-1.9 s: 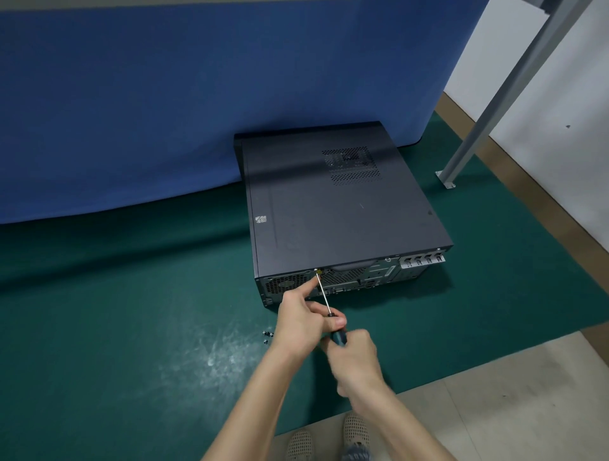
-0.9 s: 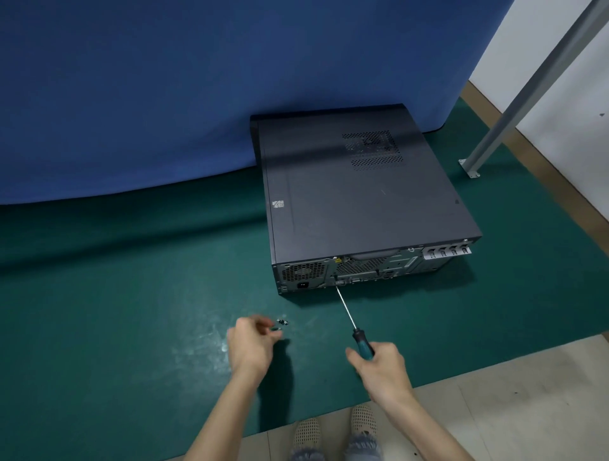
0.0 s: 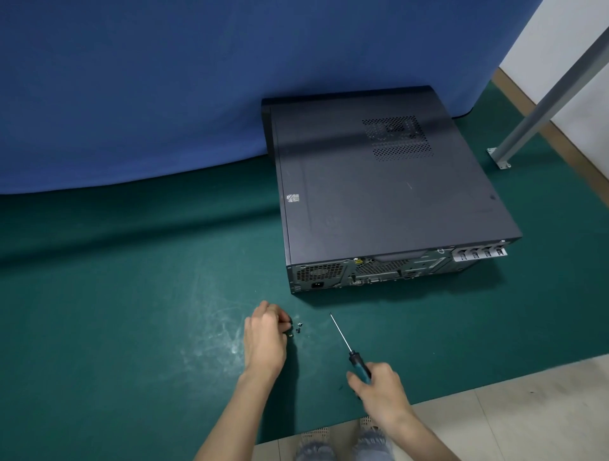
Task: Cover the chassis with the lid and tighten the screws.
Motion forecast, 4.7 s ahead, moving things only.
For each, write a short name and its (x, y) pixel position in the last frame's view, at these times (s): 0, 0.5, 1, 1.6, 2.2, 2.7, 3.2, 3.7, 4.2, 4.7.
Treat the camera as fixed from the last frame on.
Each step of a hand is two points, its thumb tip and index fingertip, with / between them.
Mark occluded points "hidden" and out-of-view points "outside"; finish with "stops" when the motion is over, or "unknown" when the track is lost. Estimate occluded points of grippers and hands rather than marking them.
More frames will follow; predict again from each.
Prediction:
teal and black screwdriver: (352, 353) (351, 351) (352, 337) (334, 323) (322, 322) (322, 322) (319, 324) (317, 324) stops
small silver screw: (288, 323) (308, 270) stops
left hand: (270, 330)/(285, 323) (299, 272)/(301, 274) (299, 267)/(293, 278) (300, 277)/(302, 275) (304, 276)/(308, 276) (314, 272)/(323, 279) (334, 315)/(323, 279) (330, 338)/(311, 274) (327, 323)/(305, 273) (330, 332)/(305, 273)
right hand: (348, 374)/(364, 389) (344, 372)/(362, 392) (342, 357)/(366, 383) (331, 349)/(357, 372) (315, 350)/(328, 365) (313, 336)/(319, 359) (299, 355)/(312, 370) (292, 365)/(314, 376) (294, 359)/(312, 367) (293, 368)/(313, 370)

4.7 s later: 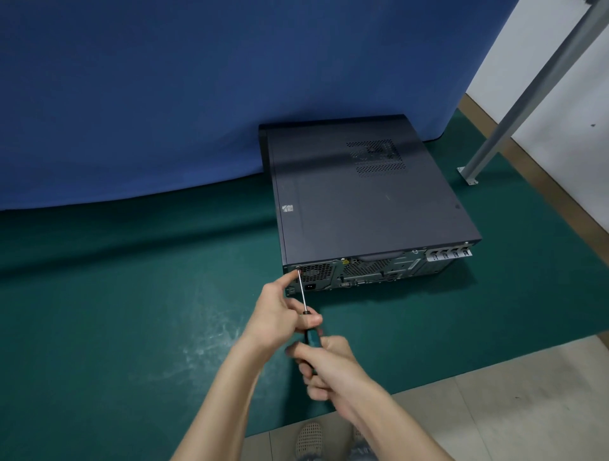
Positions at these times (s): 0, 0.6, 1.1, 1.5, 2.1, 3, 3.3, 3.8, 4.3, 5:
teal and black screwdriver: (306, 314) (316, 311) (355, 335) (363, 332) (367, 329) (365, 318) (365, 307) (359, 308) (353, 307) (348, 309)
small silver screw: hidden hidden (287, 327) (320, 287) (339, 263) stops
left hand: (321, 320)/(299, 272) (290, 319)/(285, 304) (280, 330)/(284, 328) (318, 293)/(321, 286) (338, 267)/(334, 264) (339, 266)/(337, 266) (341, 274)/(338, 267) (337, 275)/(340, 268) (343, 269)/(349, 274) (350, 278)/(345, 268)
right hand: (289, 354)/(307, 354) (305, 341)/(323, 348) (351, 360)/(367, 369) (356, 356)/(372, 366) (361, 357)/(376, 365) (362, 345)/(385, 357) (366, 333)/(386, 347) (361, 330)/(377, 346) (337, 342)/(357, 345) (337, 347)/(347, 359)

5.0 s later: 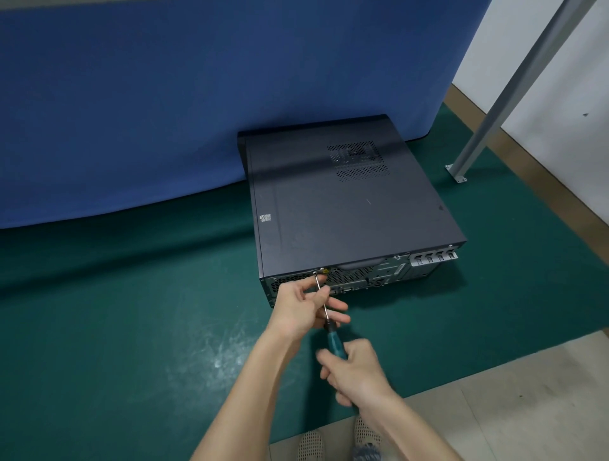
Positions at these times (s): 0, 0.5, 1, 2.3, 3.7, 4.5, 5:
teal and black screwdriver: (328, 321) (329, 318) (330, 320) (333, 321) (329, 319) (329, 319) (338, 356)
left hand: (330, 288)/(326, 278) (340, 330)/(340, 299) (330, 327)/(327, 294) (334, 325)/(324, 292) (330, 328)/(323, 289) (311, 328)/(305, 303) (280, 339)/(277, 327)
right hand: (317, 362)/(327, 375) (316, 361)/(332, 362) (312, 364)/(336, 369) (316, 358)/(337, 366) (309, 346)/(336, 355) (313, 352)/(332, 362) (340, 379)/(354, 389)

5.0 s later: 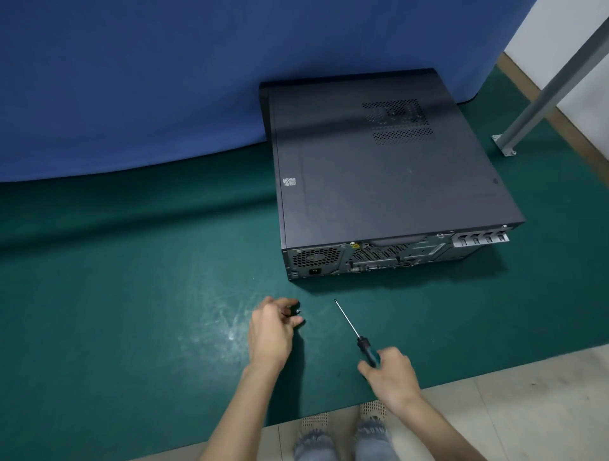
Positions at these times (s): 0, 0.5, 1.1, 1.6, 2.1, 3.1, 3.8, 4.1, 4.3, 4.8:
teal and black screwdriver: (361, 338) (363, 339) (356, 337) (354, 338) (356, 341) (328, 326) (314, 317) stops
small silver screw: hidden (302, 305) (296, 277) stops
left hand: (299, 316)/(296, 303) (304, 305)/(301, 306) (291, 281)/(291, 284) (290, 282)/(290, 284) (288, 278)/(287, 283) (288, 286)/(295, 281) (290, 279)/(296, 280) (290, 279)/(296, 281) (293, 284)/(296, 282) (298, 281)/(307, 286)
right hand: (362, 362)/(378, 374) (363, 366)/(377, 378) (356, 365)/(367, 376) (355, 366)/(367, 377) (356, 368)/(371, 379) (320, 343)/(339, 367) (310, 333)/(324, 353) (310, 330)/(320, 348) (305, 332)/(317, 349) (304, 334)/(312, 351)

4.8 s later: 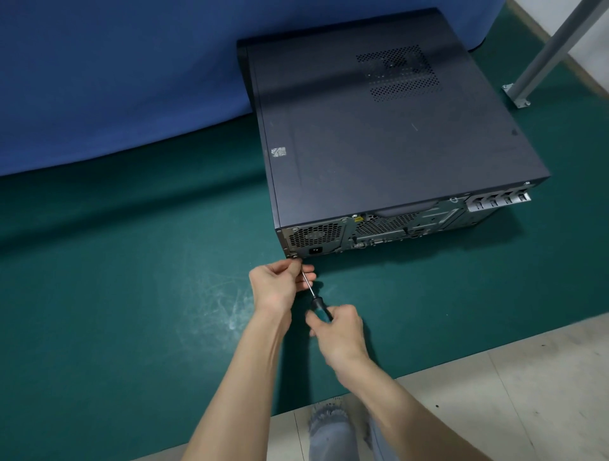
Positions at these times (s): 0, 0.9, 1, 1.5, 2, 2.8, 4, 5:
teal and black screwdriver: (315, 298) (306, 300) (306, 301) (311, 299) (310, 297) (317, 295) (387, 297) (558, 235)
small silver screw: hidden hidden hidden hidden hidden hidden (340, 254) (521, 222)
left hand: (298, 262)/(307, 267) (316, 310)/(302, 268) (312, 314)/(300, 268) (320, 304)/(301, 267) (312, 307)/(302, 272) (319, 298)/(301, 271) (344, 268)/(347, 259) (516, 224)/(519, 222)
right hand: (308, 318)/(318, 335) (292, 332)/(306, 337) (287, 335)/(303, 343) (298, 330)/(311, 339) (297, 330)/(313, 333) (304, 327)/(323, 330) (362, 314)/(375, 330) (514, 239)/(510, 244)

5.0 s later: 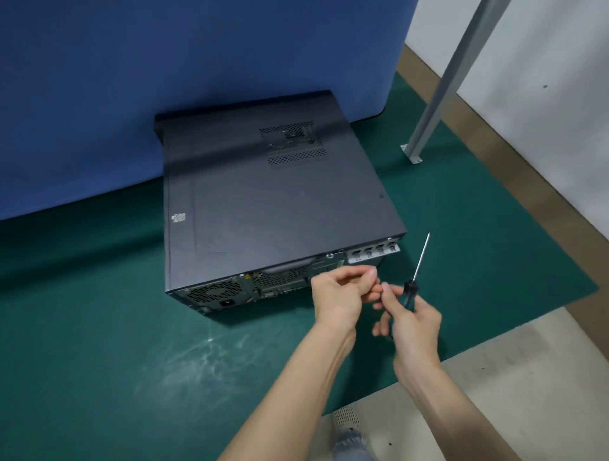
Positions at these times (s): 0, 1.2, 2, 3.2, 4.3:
teal and black screwdriver: (412, 282) (409, 232) (403, 238) (397, 240) (396, 239)
small silver screw: (377, 274) (378, 246) stops
left hand: (376, 275)/(377, 274) (385, 254)/(377, 252) (385, 259)/(381, 252) (383, 253)/(380, 249) (377, 251)/(378, 248)
right hand: (381, 287)/(379, 291) (380, 250)/(383, 250) (378, 250)/(381, 252) (385, 244)/(388, 252) (382, 247)/(382, 252)

